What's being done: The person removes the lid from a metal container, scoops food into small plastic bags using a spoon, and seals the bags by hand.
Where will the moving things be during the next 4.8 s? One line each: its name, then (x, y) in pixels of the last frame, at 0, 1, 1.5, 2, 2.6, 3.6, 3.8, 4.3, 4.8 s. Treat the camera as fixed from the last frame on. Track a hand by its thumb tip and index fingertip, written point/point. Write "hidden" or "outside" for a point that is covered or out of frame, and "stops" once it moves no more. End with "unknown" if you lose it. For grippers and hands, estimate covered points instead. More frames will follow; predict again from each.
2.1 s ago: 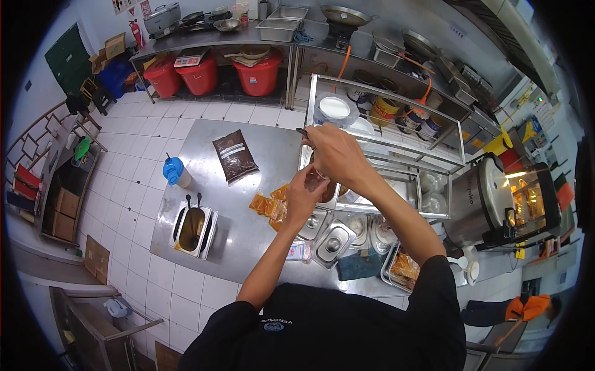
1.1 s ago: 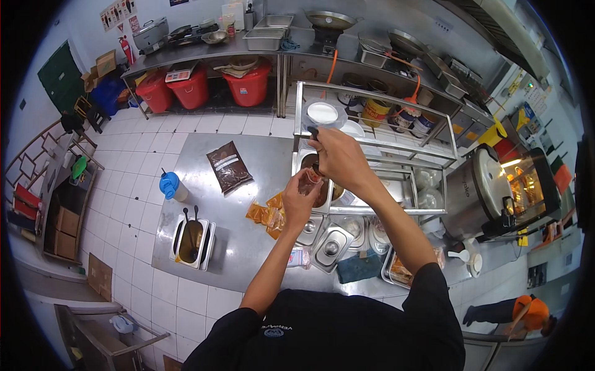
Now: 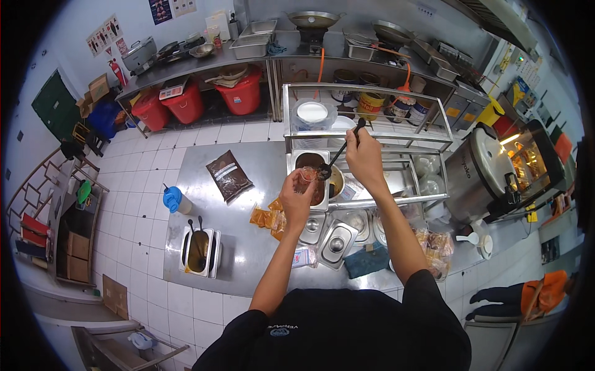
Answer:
black ladle: (340, 151) (319, 164) (333, 153) (346, 159) (337, 148) (318, 172) (314, 174) (328, 156) (331, 156)
right hand: (349, 133)/(352, 141) (326, 165)/(322, 157) (342, 146)/(341, 145) (357, 139)/(357, 148) (345, 131)/(347, 136) (333, 178)/(323, 173) (337, 184)/(328, 177) (349, 151)/(347, 151) (352, 149)/(351, 150)

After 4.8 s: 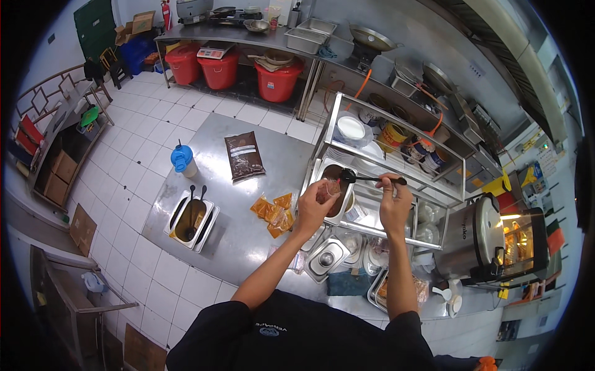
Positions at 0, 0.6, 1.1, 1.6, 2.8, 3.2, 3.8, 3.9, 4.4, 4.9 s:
black ladle: (370, 179) (364, 178) (362, 183) (360, 187) (342, 176) stops
small clear plastic bag: (328, 190) (328, 191) (328, 194) (327, 194) (327, 193) (334, 195) (348, 201) (351, 202) (360, 204) (358, 214)
left hand: (337, 197)/(327, 181) (337, 198)/(328, 182) (337, 198)/(327, 184) (338, 198)/(327, 184) (338, 198)/(328, 186) (343, 199)/(334, 183) (347, 198)/(345, 194) (348, 197)/(347, 194) (357, 194)/(356, 193) (358, 208)/(358, 207)
right hand: (385, 178)/(382, 178) (378, 176)/(376, 176) (373, 183)/(372, 182) (369, 191)/(371, 188) (369, 186)/(372, 180) (348, 202)/(348, 196) (361, 202)/(360, 199) (362, 202)/(360, 199) (374, 201)/(372, 198) (367, 213)/(366, 211)

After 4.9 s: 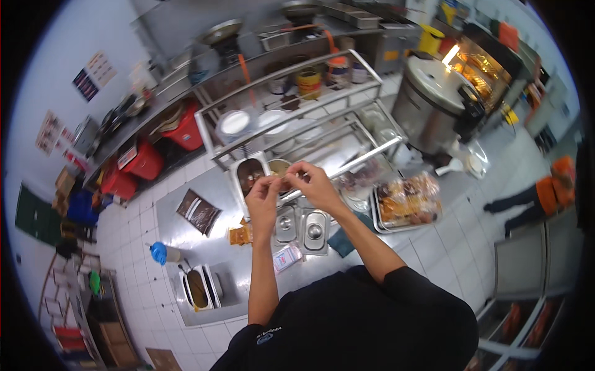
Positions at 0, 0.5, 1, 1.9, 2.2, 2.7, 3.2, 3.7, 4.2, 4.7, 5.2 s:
small clear plastic bag: (283, 185) (327, 224) (347, 226) (413, 191) hidden hidden hidden hidden hidden hidden hidden
teal cloth: (344, 240) (344, 240) (344, 240) (344, 240) (348, 235) (351, 236) (345, 214) (358, 224) stops
left hand: (278, 180)/(280, 179) (328, 221)/(328, 220) (346, 229)/(345, 229) (334, 235)/(332, 230) (310, 219)/(322, 218) (353, 234)/(350, 228) (307, 261)/(291, 244) (296, 264)/(284, 248) (298, 264)/(281, 250) (300, 263)/(281, 248) (310, 252)/(295, 241)
right hand: (288, 178)/(288, 176) (334, 222)/(336, 219) (355, 228)/(355, 226) (404, 198)/(405, 192) (352, 242)/(355, 226) (355, 240)/(359, 232) (335, 225)/(336, 215) (308, 250)/(306, 248) (305, 248)/(307, 249) (306, 244)/(307, 241) (310, 239)/(312, 237)

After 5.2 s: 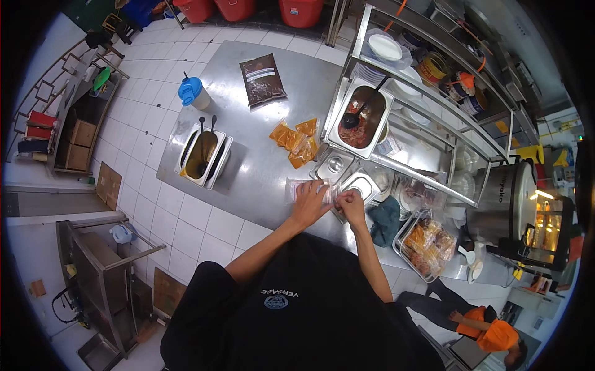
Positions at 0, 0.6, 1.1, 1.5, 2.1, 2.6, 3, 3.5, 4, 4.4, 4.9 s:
small clear plastic bag: (333, 197) (334, 203) (340, 209) (342, 219) (324, 214) (327, 210) (328, 206) (333, 202) (332, 198) (323, 208) (317, 216)
left hand: (330, 207)/(327, 187) (334, 202)/(335, 197) (340, 210)/(340, 209) (341, 220)/(339, 221) (327, 217)/(326, 218) (322, 218)/(323, 209) (330, 205)/(322, 205) (330, 204)/(331, 202) (327, 204)/(325, 201) (320, 221)/(328, 207) (324, 229)/(327, 224)
right hand: (338, 195)/(340, 195) (333, 206)/(335, 200) (342, 205)/(345, 208) (343, 216)/(342, 215) (332, 214)/(331, 212) (330, 212)/(329, 213) (332, 215)/(333, 208) (345, 200)/(336, 199) (343, 205)/(337, 207) (335, 211)/(326, 207) (319, 221)/(314, 218)

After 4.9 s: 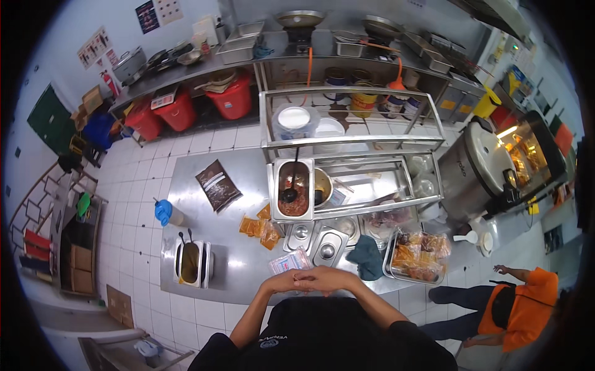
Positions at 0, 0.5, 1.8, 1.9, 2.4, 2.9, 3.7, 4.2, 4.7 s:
black ladle: (294, 174) (295, 173) (303, 184) (298, 188) (311, 195) (324, 193) (330, 172) (316, 186) (322, 178)
small clear plastic bag: (299, 280) (298, 283) (268, 225) (272, 220) (278, 231) (269, 229) (279, 204) (267, 209) (268, 211)
left hand: (311, 288)/(314, 283) (292, 277)/(302, 273) (273, 227)/(268, 213) (277, 226)/(272, 211) (288, 234)/(278, 218) (281, 234)/(267, 215) (291, 208)/(277, 192) (279, 210)/(264, 196) (282, 211)/(267, 196)
right hand: (298, 283)/(297, 283) (298, 154)/(308, 151) (304, 184)/(307, 183) (302, 186)/(303, 184) (326, 182)/(320, 189) (351, 184)/(340, 189) (365, 158)/(352, 165) (336, 174)/(331, 180) (352, 162)/(341, 168)

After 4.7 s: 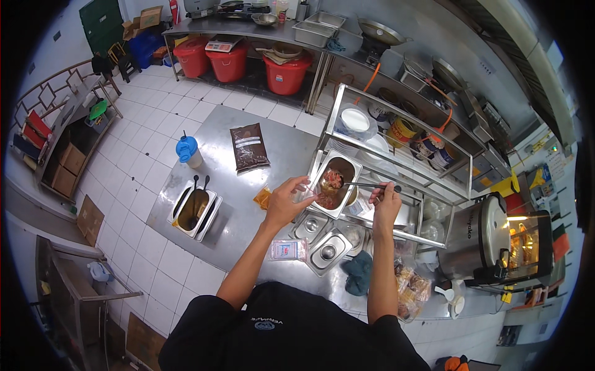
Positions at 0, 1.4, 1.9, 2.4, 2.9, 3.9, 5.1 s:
black ladle: (363, 185) (352, 166) (341, 167) (339, 165) (338, 166) (347, 182) (347, 182)
small clear plastic bag: (302, 192) (324, 191) (321, 187) (322, 184) (320, 185) (315, 180) (348, 205)
left hand: (315, 198)/(307, 178) (330, 201)/(326, 178) (328, 193)/(318, 173) (329, 192)/(319, 171) (329, 192)/(319, 170) (324, 187)/(312, 168) (344, 196)/(345, 195)
right hand: (393, 182)/(380, 184) (361, 154)/(359, 159) (341, 160)/(348, 161) (339, 160)/(345, 158) (341, 161)/(345, 157) (365, 178)/(380, 170) (355, 201)/(354, 200)

